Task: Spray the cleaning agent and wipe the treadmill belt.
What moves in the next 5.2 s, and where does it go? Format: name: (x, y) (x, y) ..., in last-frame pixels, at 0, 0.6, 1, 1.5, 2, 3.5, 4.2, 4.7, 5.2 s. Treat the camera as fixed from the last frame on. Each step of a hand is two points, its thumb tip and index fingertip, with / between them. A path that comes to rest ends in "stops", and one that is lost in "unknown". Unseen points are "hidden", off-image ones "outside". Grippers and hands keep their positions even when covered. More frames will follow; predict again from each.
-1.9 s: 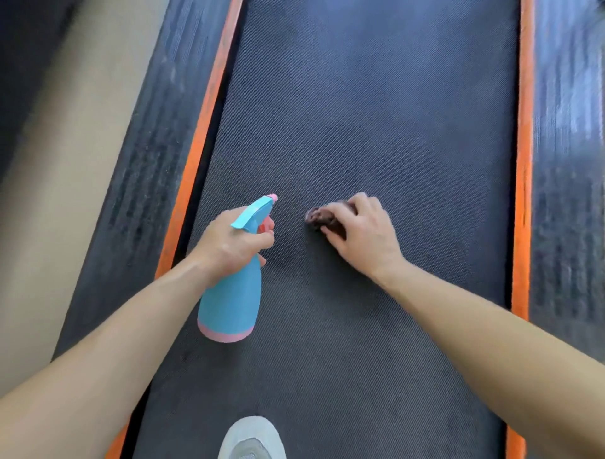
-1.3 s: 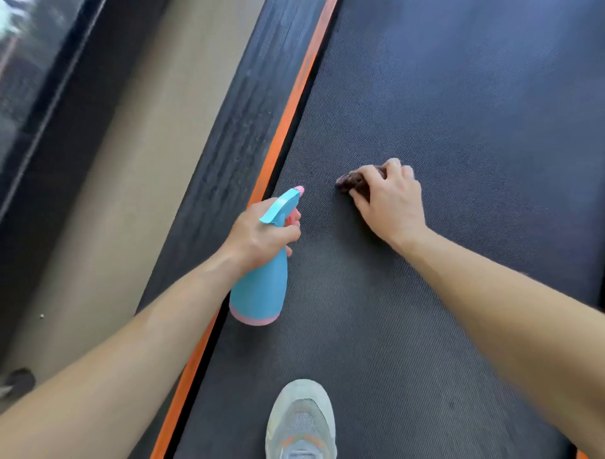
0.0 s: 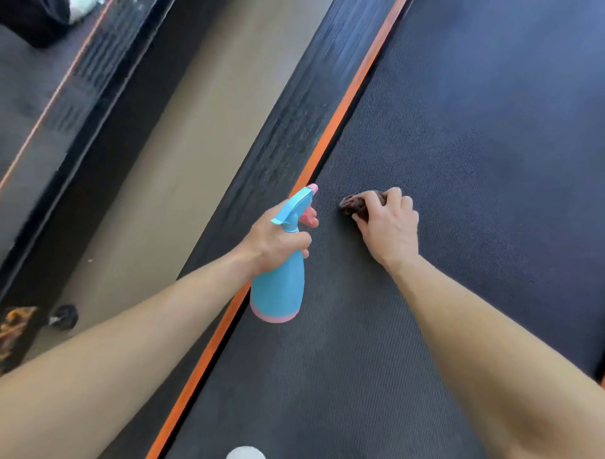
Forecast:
blue and pink spray bottle: (283, 267) (268, 314) (256, 332) (243, 330) (242, 311) (246, 295) (271, 293) (314, 318) (358, 330)
dark brown cloth: (363, 203) (350, 238) (355, 284) (324, 191) (327, 195) (312, 202) (326, 220) (374, 274) (410, 302)
left hand: (303, 240)/(318, 200) (287, 282)/(304, 254) (277, 303)/(287, 287) (265, 300)/(277, 273) (265, 281)/(274, 256) (265, 270)/(275, 250) (290, 269)/(307, 244) (347, 299)/(369, 271) (391, 319)/(407, 302)
right hand: (356, 215)/(367, 202) (343, 250)/(352, 234) (350, 296)/(360, 275) (314, 198)/(327, 187) (323, 202)/(333, 187) (306, 212)/(312, 196) (321, 233)/(329, 218) (360, 285)/(370, 267) (403, 314)/(410, 292)

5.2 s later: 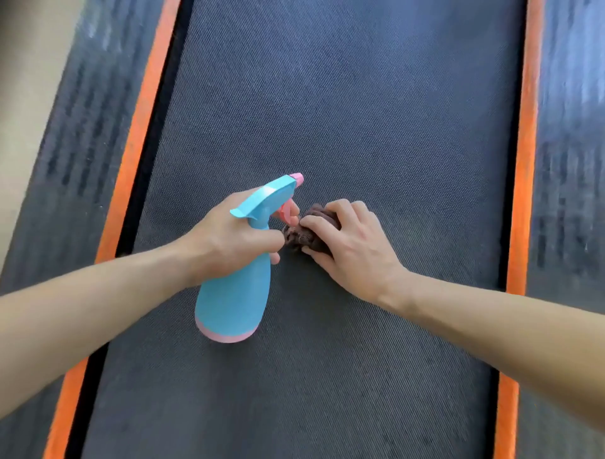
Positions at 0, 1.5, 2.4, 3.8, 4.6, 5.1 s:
blue and pink spray bottle: (241, 274) (257, 290) (262, 284) (150, 330) (155, 346) (138, 322)
dark brown cloth: (311, 230) (350, 256) (349, 250) (275, 191) (314, 223) (238, 234)
left hand: (274, 245)/(294, 222) (305, 264)/(318, 242) (307, 255)/(321, 240) (186, 288)/(207, 252) (211, 308)/(211, 292) (179, 277)/(187, 249)
right hand: (308, 246)/(309, 218) (344, 269)/(347, 249) (343, 261)/(349, 242) (268, 206)/(274, 188) (307, 234)/(315, 210) (234, 247)/(239, 226)

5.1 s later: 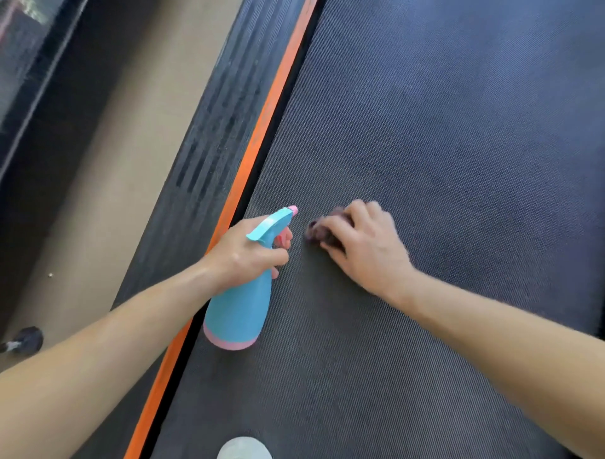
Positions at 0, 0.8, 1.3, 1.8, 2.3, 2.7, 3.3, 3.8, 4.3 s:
blue and pink spray bottle: (246, 288) (251, 280) (243, 285) (235, 290) (279, 281) (421, 280) (449, 347) (439, 375) (432, 424)
dark brown cloth: (331, 229) (353, 192) (344, 184) (331, 200) (382, 215) (462, 305) (516, 395) (512, 390) (512, 405)
left hand: (283, 257)/(289, 235) (286, 249)/(294, 229) (274, 249)/(284, 233) (269, 257)/(275, 248) (319, 253)/(332, 230) (485, 272)/(488, 260) (515, 353)/(519, 347) (503, 376)/(515, 377) (506, 418)/(503, 394)
right hand: (326, 239)/(332, 221) (346, 199)/(355, 184) (337, 191)/(347, 177) (327, 211)/(334, 194) (379, 226)/(389, 206) (454, 319)/(469, 298) (498, 405)/(522, 396) (498, 403)/(522, 397) (493, 416)/(522, 413)

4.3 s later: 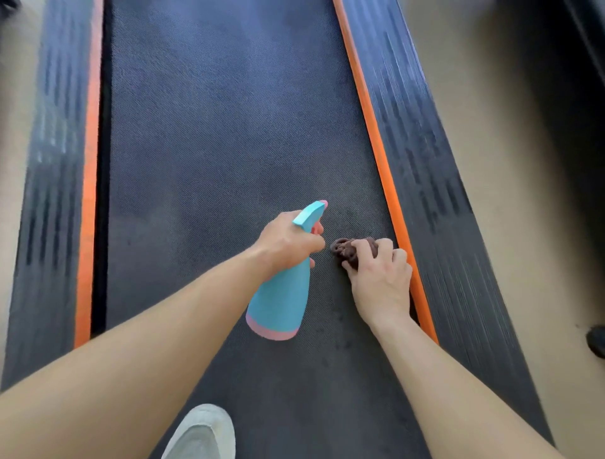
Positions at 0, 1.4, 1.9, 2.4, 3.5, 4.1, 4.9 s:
blue and pink spray bottle: (285, 280) (277, 249) (257, 252) (272, 248) (243, 277) (241, 293) (233, 326)
dark brown cloth: (354, 251) (342, 201) (352, 176) (351, 164) (317, 204) (296, 278) (304, 218)
left hand: (318, 245)/(320, 236) (307, 212)/(306, 206) (287, 213)/(289, 205) (300, 210)/(302, 205) (270, 240)/(274, 235) (267, 253)/(272, 243) (254, 286)/(263, 266)
right hand: (349, 266)/(362, 252) (346, 211)/(355, 204) (350, 186)/(363, 179) (352, 179)/(360, 175) (317, 217)/(322, 203) (307, 289)/(296, 272) (299, 229)/(308, 214)

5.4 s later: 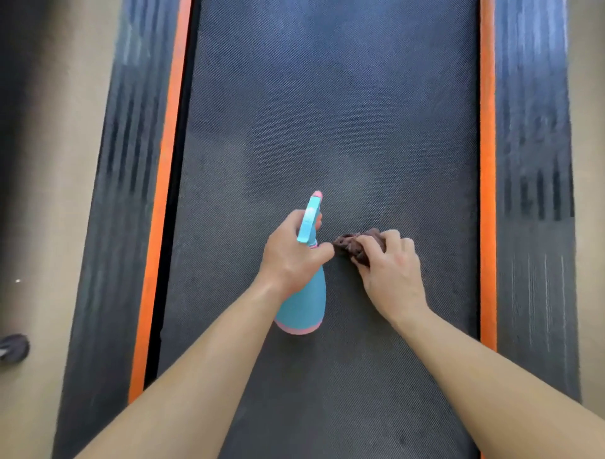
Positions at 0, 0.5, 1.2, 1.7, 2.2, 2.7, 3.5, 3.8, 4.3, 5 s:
blue and pink spray bottle: (302, 276) (301, 301) (275, 290) (263, 270) (260, 269) (230, 297) (231, 296) (238, 285) (237, 267) (217, 301)
dark brown cloth: (360, 246) (364, 255) (362, 153) (341, 155) (328, 189) (297, 283) (327, 192) (331, 202) (322, 223) (297, 243)
left hand: (332, 248)/(324, 224) (327, 277)/(330, 248) (297, 261)/(304, 235) (284, 241)/(293, 220) (283, 241)/(292, 218) (256, 266)/(266, 237) (255, 267)/(267, 234) (261, 255)/(270, 229) (259, 241)/(269, 214) (238, 267)/(249, 241)
right hand: (358, 261)/(365, 244) (356, 269)/(367, 250) (357, 160)/(375, 130) (333, 164)/(344, 144) (325, 201)/(332, 181) (299, 300)/(296, 262) (306, 214)/(317, 171) (316, 225)/(317, 191) (303, 241)/(322, 220) (292, 263)/(301, 235)

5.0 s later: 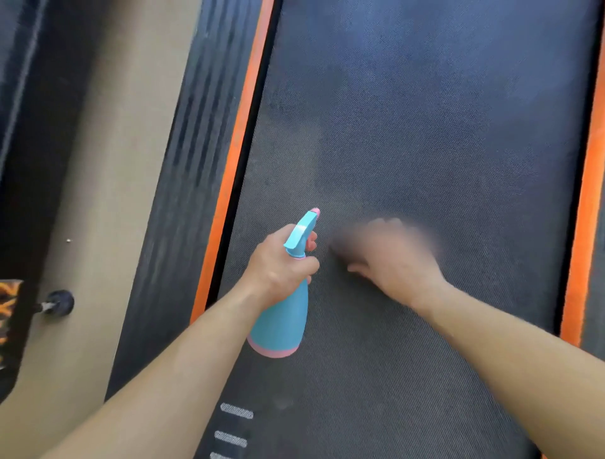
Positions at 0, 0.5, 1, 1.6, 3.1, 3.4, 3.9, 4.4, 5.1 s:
blue and pink spray bottle: (285, 294) (272, 306) (250, 270) (217, 240) (196, 239) (193, 241) (190, 242) (185, 247) (200, 279)
dark brown cloth: (359, 244) (347, 254) (328, 202) (301, 156) (262, 133) (264, 198) (259, 189) (256, 197) (286, 192)
left hand: (311, 263)/(320, 236) (291, 266)/(296, 250) (272, 232)/(275, 223) (237, 208)/(244, 178) (214, 201)/(218, 163) (212, 205)/(219, 186) (204, 205)/(213, 172) (203, 207)/(212, 175) (225, 240)/(234, 202)
right hand: (351, 264)/(365, 236) (339, 273)/(357, 251) (313, 214)/(338, 195) (284, 166)/(306, 152) (261, 148)/(264, 123) (267, 214)/(254, 191) (261, 200)/(251, 179) (259, 216)/(247, 191) (297, 203)/(286, 175)

